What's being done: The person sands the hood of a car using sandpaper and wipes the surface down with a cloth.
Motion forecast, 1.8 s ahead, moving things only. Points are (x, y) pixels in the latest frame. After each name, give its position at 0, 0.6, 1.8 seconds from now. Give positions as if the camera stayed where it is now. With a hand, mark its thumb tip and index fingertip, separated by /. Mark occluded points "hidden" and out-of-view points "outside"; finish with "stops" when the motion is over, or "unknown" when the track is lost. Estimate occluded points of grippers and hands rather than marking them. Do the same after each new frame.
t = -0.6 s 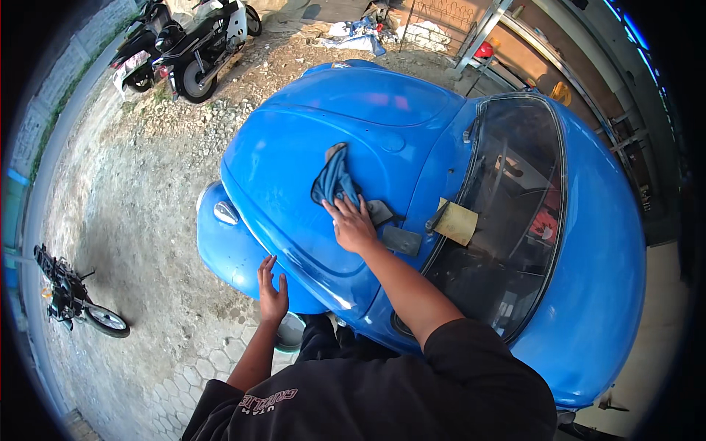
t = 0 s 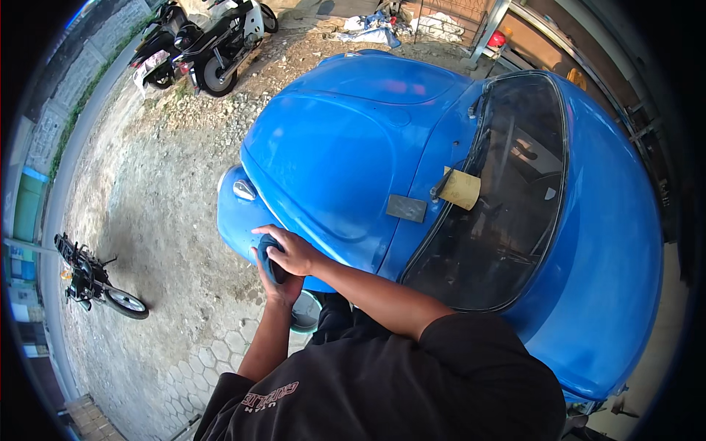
blue and grey cloth: (270, 258) (325, 268) (286, 293)
left hand: (255, 249)/(279, 232) (283, 265)/(305, 260) (274, 277)/(275, 273)
right hand: (271, 254)/(255, 234) (322, 259)/(319, 242) (285, 296)/(276, 279)

